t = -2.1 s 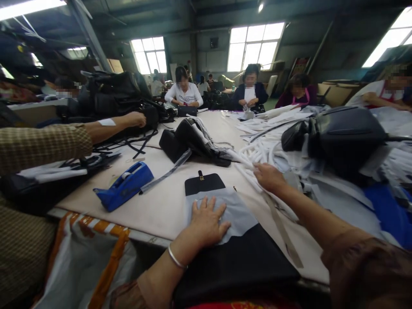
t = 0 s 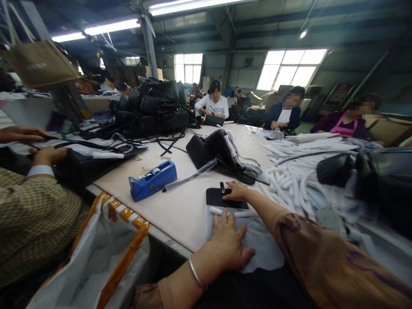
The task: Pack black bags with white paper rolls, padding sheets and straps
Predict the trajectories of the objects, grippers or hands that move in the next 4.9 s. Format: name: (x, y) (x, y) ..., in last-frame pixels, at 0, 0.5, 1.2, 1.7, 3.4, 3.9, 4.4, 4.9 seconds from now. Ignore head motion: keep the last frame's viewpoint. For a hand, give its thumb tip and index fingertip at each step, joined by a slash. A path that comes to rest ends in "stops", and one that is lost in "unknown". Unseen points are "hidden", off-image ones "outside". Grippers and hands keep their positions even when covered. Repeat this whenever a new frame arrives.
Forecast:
black flap bag with gold clasp: (251, 266) (248, 257) (252, 272) (255, 280) (255, 275) (256, 270) stops
thin white padding sheet: (256, 242) (256, 242) (256, 242) (241, 257) (232, 258) (240, 255) (238, 256) (237, 256)
left hand: (258, 252)/(247, 225) (257, 251)/(246, 224) (255, 250)/(250, 220) (222, 236)/(215, 219) (225, 244)/(221, 240) (229, 253)/(222, 245) stops
right hand: (222, 199)/(226, 185) (226, 188)/(230, 181) (241, 220)/(237, 221) (246, 235)/(242, 234) (245, 250)/(244, 243) (249, 237)/(244, 238) (247, 240)/(242, 239) (245, 241)/(242, 240)

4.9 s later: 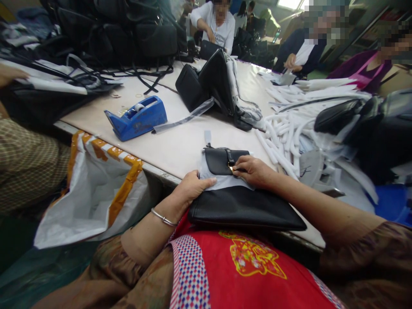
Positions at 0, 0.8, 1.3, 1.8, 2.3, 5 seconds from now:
black flap bag with gold clasp: (238, 192) (239, 193) (240, 194) (238, 195) (244, 210) outside
thin white padding sheet: (225, 182) (226, 181) (225, 180) (233, 181) (248, 199) hidden
left hand: (219, 180)/(213, 175) (217, 171)/(213, 174) (217, 163)/(209, 161) (218, 168)/(214, 169) (225, 179)/(222, 169) unknown
right hand: (234, 173)/(230, 173) (244, 176)/(234, 172) (257, 191)/(250, 187) (259, 164)/(255, 174) (277, 182)/(265, 179) (398, 115)/(384, 117)

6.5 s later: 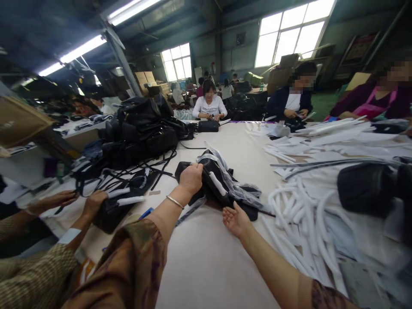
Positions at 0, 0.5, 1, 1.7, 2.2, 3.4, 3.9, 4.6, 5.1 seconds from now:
black bag with gold zipper: (222, 185) (225, 193) outside outside outside outside outside outside outside
plastic-wrapped black strap: hidden hidden hidden outside outside outside outside (187, 227) (200, 283)
plastic-wrapped black strap: hidden hidden hidden outside outside outside outside outside (310, 287)
left hand: (201, 175)/(203, 169) (212, 194)/(213, 191) outside outside/(188, 305) outside outside unknown
right hand: (233, 203)/(227, 207) (235, 208)/(231, 206) (271, 283)/(273, 285) outside outside outside outside outside outside

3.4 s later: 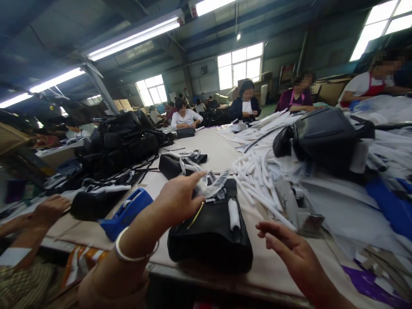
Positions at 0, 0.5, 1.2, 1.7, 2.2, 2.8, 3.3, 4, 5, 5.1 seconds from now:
black bag with gold zipper: (211, 227) (211, 227) (211, 227) (214, 232) (228, 243) (229, 241) (230, 239) (224, 243) (220, 244) (222, 246)
plastic-wrapped black strap: (206, 185) (182, 246) (170, 189) (183, 219) stops
plastic-wrapped black strap: (218, 185) (215, 222) (257, 208) (253, 194) stops
left hand: (203, 197)/(206, 174) outside/(258, 295) (153, 193)/(149, 194) (172, 241)/(184, 232) (197, 267)/(180, 239) (214, 281)/(218, 262) (214, 264)/(211, 256) (208, 273)/(212, 251) (189, 261)/(183, 266) (187, 260)/(185, 263)
right hand: (266, 237)/(258, 228) (199, 245)/(213, 247) (245, 220)/(249, 226) (243, 266)/(237, 242) (278, 283)/(280, 246) (251, 278)/(242, 258) (250, 277)/(245, 266) (234, 270)/(241, 266) (230, 269)/(229, 259) (236, 252)/(235, 237)

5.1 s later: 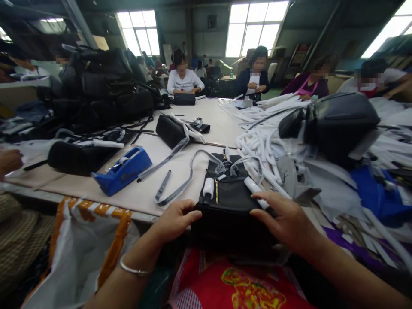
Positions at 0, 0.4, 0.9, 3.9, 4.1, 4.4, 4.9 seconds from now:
black bag with gold zipper: (230, 204) (238, 207) (242, 204) hidden (242, 199) (234, 220) (233, 216)
white foam padding sheet: hidden hidden hidden (336, 125) (298, 97) (217, 170) (232, 193)
left hand: (203, 212)/(199, 216) (217, 193)/(210, 197) (205, 222)/(212, 220) unknown
right hand: (255, 208)/(253, 196) (263, 203)/(265, 192) (298, 230)/(288, 225) (371, 98)/(365, 102) (336, 90)/(332, 90) (255, 178)/(251, 180) (265, 207)/(264, 215)

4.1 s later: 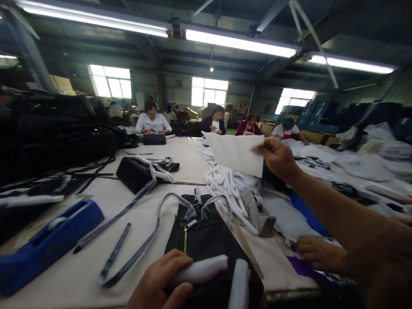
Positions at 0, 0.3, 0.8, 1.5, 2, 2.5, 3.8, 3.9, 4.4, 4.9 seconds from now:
black bag with gold zipper: (209, 253) (192, 298) (200, 283) (213, 275) (218, 277) (220, 276) (212, 283) (213, 283) (214, 292) (214, 292)
white foam padding sheet: (237, 153) (185, 220) (201, 245) (206, 243) (206, 243) (206, 244) (210, 268) (211, 273) stops
plastic-wrapped black strap: (154, 232) (154, 232) (154, 232) (154, 232) (154, 232) (154, 232) (154, 232) (154, 232) (154, 232) (153, 223)
left hand: (187, 287)/(195, 266) outside/(190, 280) (177, 253)/(171, 258) (176, 252)/(176, 250) (169, 256)/(165, 246) (172, 258)/(161, 272) (219, 268)/(217, 241) (218, 274)/(216, 243) (199, 244)/(200, 236) (154, 242)/(144, 247)
right hand: (257, 149)/(256, 147) (221, 223)/(217, 226) (234, 256)/(235, 266) (252, 287)/(236, 272) (241, 239)/(235, 238) (238, 240)/(242, 250) (247, 273)/(253, 271) (245, 259)/(252, 264) (222, 261)/(214, 241) (223, 242)/(217, 236)

